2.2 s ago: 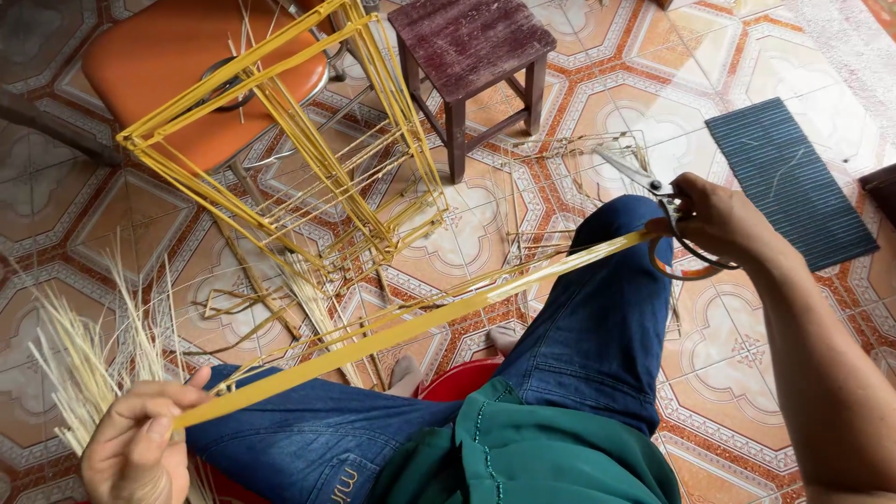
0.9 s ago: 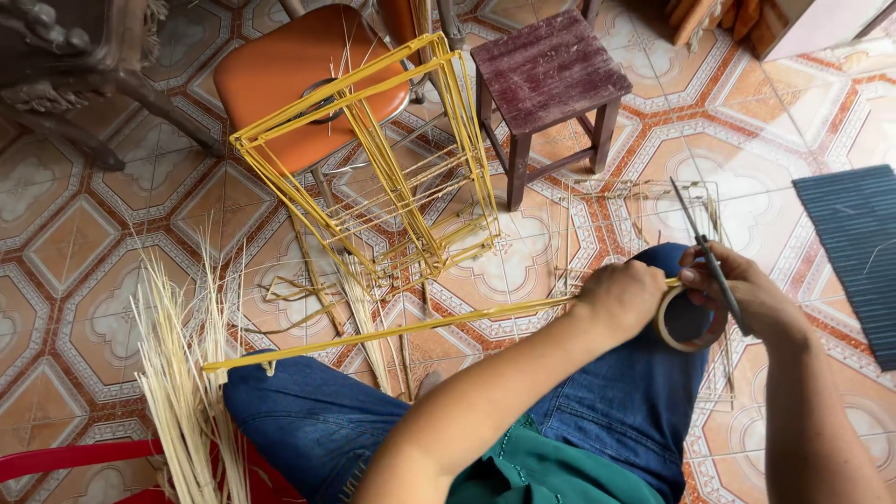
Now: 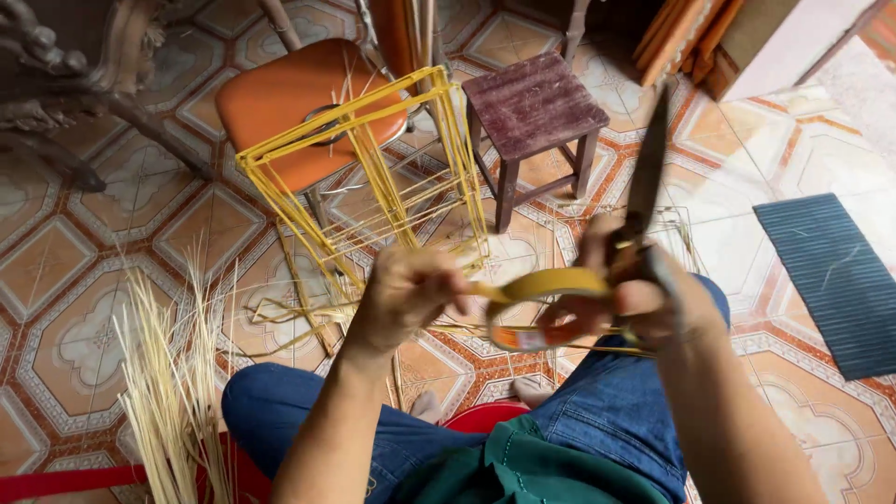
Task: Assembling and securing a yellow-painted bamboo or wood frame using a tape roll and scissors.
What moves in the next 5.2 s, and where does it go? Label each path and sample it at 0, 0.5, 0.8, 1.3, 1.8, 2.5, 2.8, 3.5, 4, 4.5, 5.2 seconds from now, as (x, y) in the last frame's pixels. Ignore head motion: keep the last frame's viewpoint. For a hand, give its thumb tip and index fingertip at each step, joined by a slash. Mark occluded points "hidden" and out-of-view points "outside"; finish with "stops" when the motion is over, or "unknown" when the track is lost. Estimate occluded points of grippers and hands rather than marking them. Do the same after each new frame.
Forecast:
yellow tape roll: (547, 309) (399, 351) (481, 340) (673, 332) (657, 332) (627, 306) (631, 301) (635, 295) (640, 298) (533, 123) (188, 303)
metal scissors with loop handles: (637, 227) (444, 287) (540, 305) (681, 278) (645, 267) (677, 264) (685, 258) (648, 379) (606, 342) (663, 318) (505, 281)
yellow-taped bamboo frame: (483, 329) (530, 342) (482, 352) (510, 341) (523, 329) (503, 340) (510, 339) (510, 335) (507, 335) (503, 331) (508, 324)
left hand: (455, 280)/(464, 303) (339, 345)/(360, 338) (350, 357)/(362, 346) (360, 345)/(362, 342) (502, 325)/(504, 315) (593, 320)/(628, 287) (596, 319)/(607, 303) (595, 312)/(595, 298) (590, 311)/(598, 298) (536, 199)/(533, 177) (242, 340)/(230, 330)
right hand: (628, 300)/(598, 268) (437, 336)/(424, 313) (535, 361)/(522, 327) (658, 320)/(677, 302) (623, 310)/(650, 290) (646, 313)/(655, 276) (648, 312)/(661, 272) (614, 422)/(649, 387) (583, 393)/(604, 348) (622, 334)/(636, 321) (521, 290)/(509, 269)

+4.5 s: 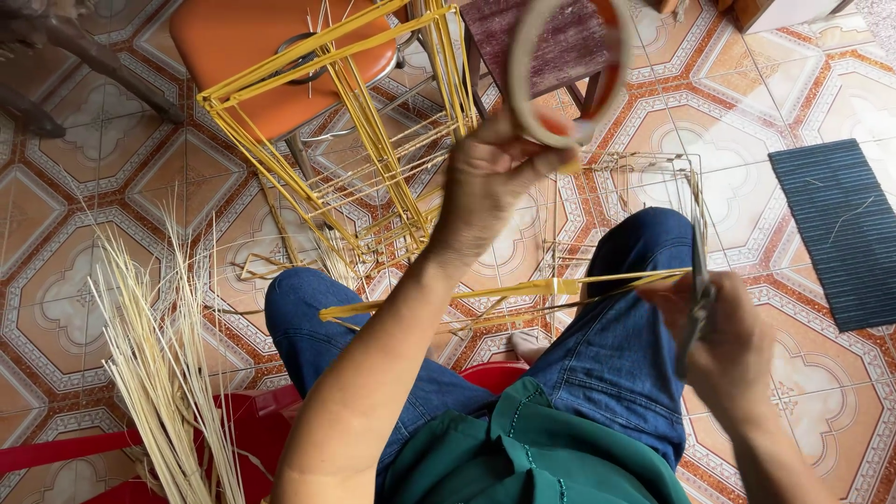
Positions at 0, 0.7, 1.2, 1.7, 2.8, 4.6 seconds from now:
yellow tape roll: (567, 67) (171, 296) (326, 352) (409, 321) (397, 347) (215, 299)
metal scissors with loop handles: (699, 287) (521, 250) (450, 217) (382, 115) (649, 286) (876, 149)
yellow-taped bamboo frame: (511, 298) (511, 290) (480, 266) (408, 188) (382, 171) (382, 171)
bare bamboo frame: (627, 210) (627, 210) (627, 210) (627, 210) (643, 262) (635, 177)
left hand: (568, 162)/(565, 135) (238, 332)/(223, 322) (348, 392)/(336, 384) (415, 359)/(410, 349) (401, 387)/(398, 372) (250, 342)/(239, 325)
right hand: (652, 305)/(668, 291) (538, 260)/(525, 238) (469, 216)/(451, 195) (391, 122)/(386, 104) (633, 290)/(644, 294) (830, 153)/(864, 147)

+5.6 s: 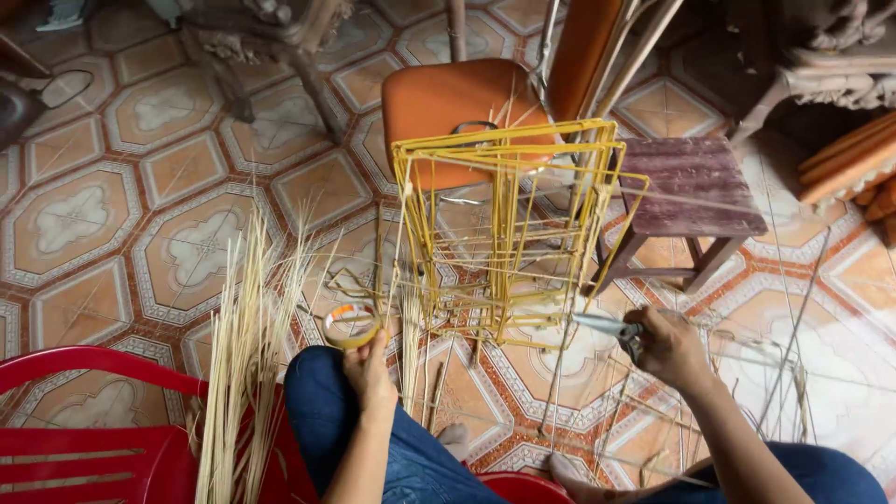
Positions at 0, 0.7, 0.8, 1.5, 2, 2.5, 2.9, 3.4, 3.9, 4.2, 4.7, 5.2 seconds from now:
yellow tape roll: (351, 326) (344, 273) (355, 272) (365, 271) (358, 260) (457, 290) (419, 271) (429, 275) (464, 278) (720, 326) (772, 361) (748, 357)
metal scissors with loop handles: (629, 332) (631, 316) (627, 307) (620, 294) (614, 265) (504, 254) (455, 254) (463, 252) (497, 256) (776, 311) (792, 327) (777, 328)
bare bamboo frame: (602, 315) (575, 315) (574, 308) (554, 283) (539, 275) (524, 272) (537, 279) (544, 278) (556, 284) (555, 295) (549, 303) (562, 301)
left hand: (380, 333)/(369, 325) (372, 291)/(361, 280) (377, 290)/(368, 282) (385, 286)/(377, 276) (382, 281)/(375, 278) (427, 298)/(429, 281) (384, 257)/(390, 248) (396, 261)/(393, 256) (399, 260)/(394, 255) (396, 261)/(392, 252) (397, 263)/(387, 259) (449, 268)/(458, 261)
right hand: (633, 332)/(631, 321) (615, 326)/(629, 296) (613, 320)/(627, 296) (616, 309)/(618, 289) (597, 282)/(608, 269) (479, 277)/(475, 255) (436, 273)/(433, 262) (444, 271)/(443, 259) (483, 270)/(479, 259) (754, 329)/(747, 294) (754, 346)/(801, 350) (749, 343)/(761, 334)

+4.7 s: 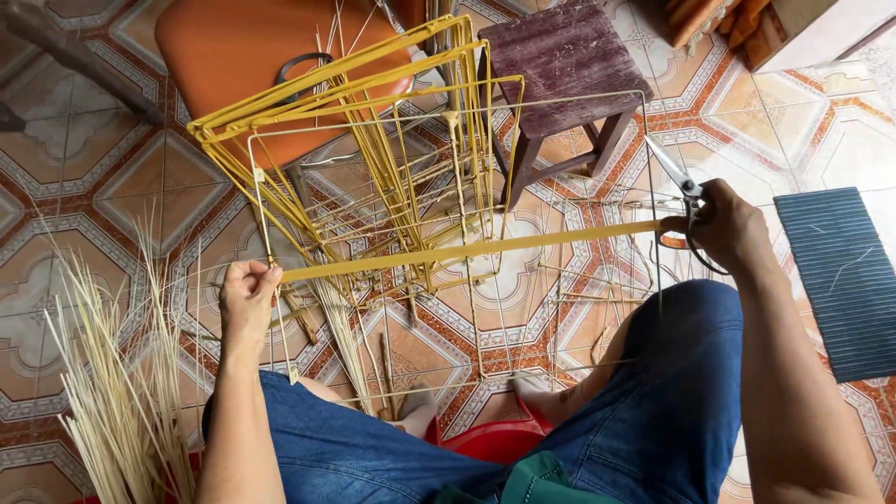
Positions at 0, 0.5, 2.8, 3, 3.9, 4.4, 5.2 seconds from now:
yellow tape roll: (682, 232) (660, 236) (699, 339) (703, 372) outside (754, 455) (782, 364)
metal scissors with loop handles: (692, 193) (679, 199) (855, 381) (672, 429) (783, 493) (828, 412) (874, 328)
bare bamboo frame: (462, 249) (468, 254) (520, 378) (495, 355) outside outside (608, 437)
left hand: (279, 270)/(266, 269) (333, 261)/(340, 249) (632, 412)/(672, 407) (574, 464)/(608, 448) outside outside outside
right hand: (663, 224)/(704, 212) (658, 222)/(666, 209) (800, 381)/(780, 311) (681, 451)/(639, 397) outside/(724, 473) unknown

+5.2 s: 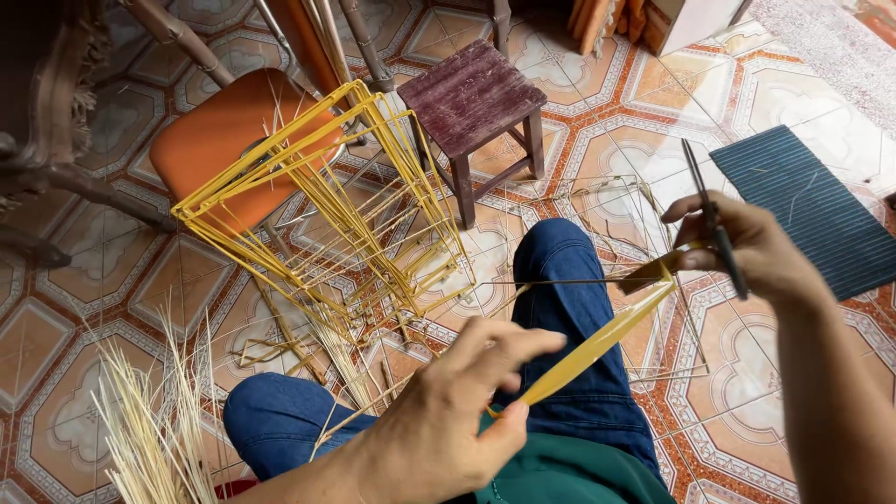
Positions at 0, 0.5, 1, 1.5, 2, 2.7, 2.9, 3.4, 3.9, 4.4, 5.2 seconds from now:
yellow tape roll: (658, 270) (592, 273) (520, 275) (286, 353) (302, 375) (317, 376) (314, 390) (579, 267) (680, 233) (666, 236) (661, 236)
metal scissors with loop handles: (711, 217) (660, 220) (571, 225) (320, 287) (328, 306) (335, 314) (337, 322) (622, 219) (680, 187) (661, 187) (637, 198)
bare bamboo frame: (490, 350) (487, 319) (361, 367) (419, 355) (382, 359) (416, 350) (410, 356) (429, 336) (447, 317) (438, 317) (440, 311)
left hand: (532, 407)/(541, 355) (643, 296)/(641, 292) (476, 251)/(470, 286) (209, 348)/(222, 358) (206, 389)/(229, 392) (229, 399)/(257, 401) (234, 414)/(255, 414) (241, 402)/(254, 400) (230, 395)/(246, 392) (229, 393)/(244, 392) (444, 304)/(440, 301)
right hand: (686, 259)/(671, 221) (629, 255)/(621, 240) (586, 268)/(557, 228) (318, 337)/(304, 308) (332, 359)/(314, 330) (340, 362)/(324, 336) (340, 367)/(324, 340) (605, 261)/(581, 229) (668, 222)/(678, 200) (639, 226)/(667, 209) (636, 224)/(633, 209)

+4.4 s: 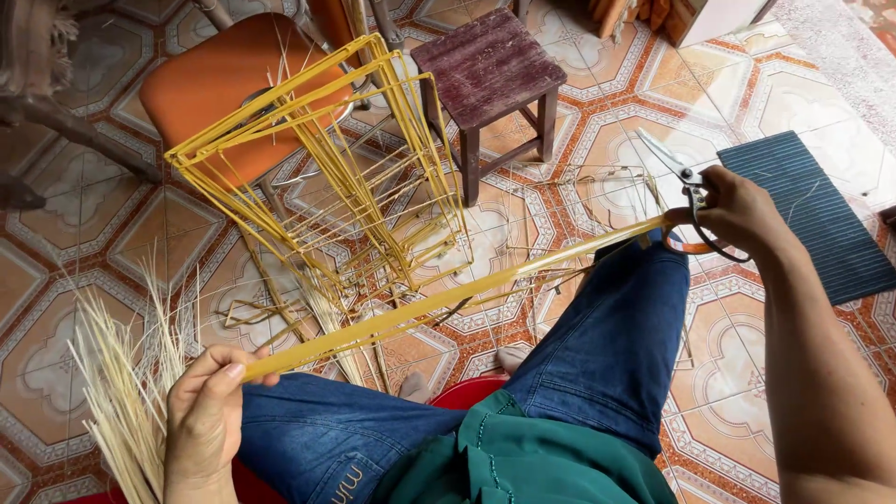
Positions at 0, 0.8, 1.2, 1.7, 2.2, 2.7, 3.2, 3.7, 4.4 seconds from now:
yellow tape roll: (692, 231) (688, 231) (691, 235) (683, 245) (618, 265) (423, 362) (530, 333) (693, 237) (655, 248)
metal scissors with loop handles: (692, 179) (666, 189) (669, 191) (675, 199) (658, 168) (455, 286) (606, 287) (736, 182) (680, 198)
bare bamboo frame: (455, 300) (455, 293) (456, 297) (449, 310) (439, 304) (439, 348) (400, 351) (484, 314) (473, 311)
left hand: (234, 366)/(250, 365) (467, 286)/(462, 282) (597, 251)/(581, 255) (646, 233)/(637, 232) (486, 278)/(515, 287) (334, 371)/(351, 380) (307, 392)/(319, 381) (301, 377)/(313, 377) (416, 336)/(411, 314)
right hand: (666, 219)/(695, 203) (664, 217)/(661, 201) (667, 218)/(660, 206) (675, 229)/(659, 206) (660, 204)/(632, 189) (459, 345)/(435, 302) (597, 343)/(557, 278) (712, 223)/(713, 198) (656, 233)/(659, 213)

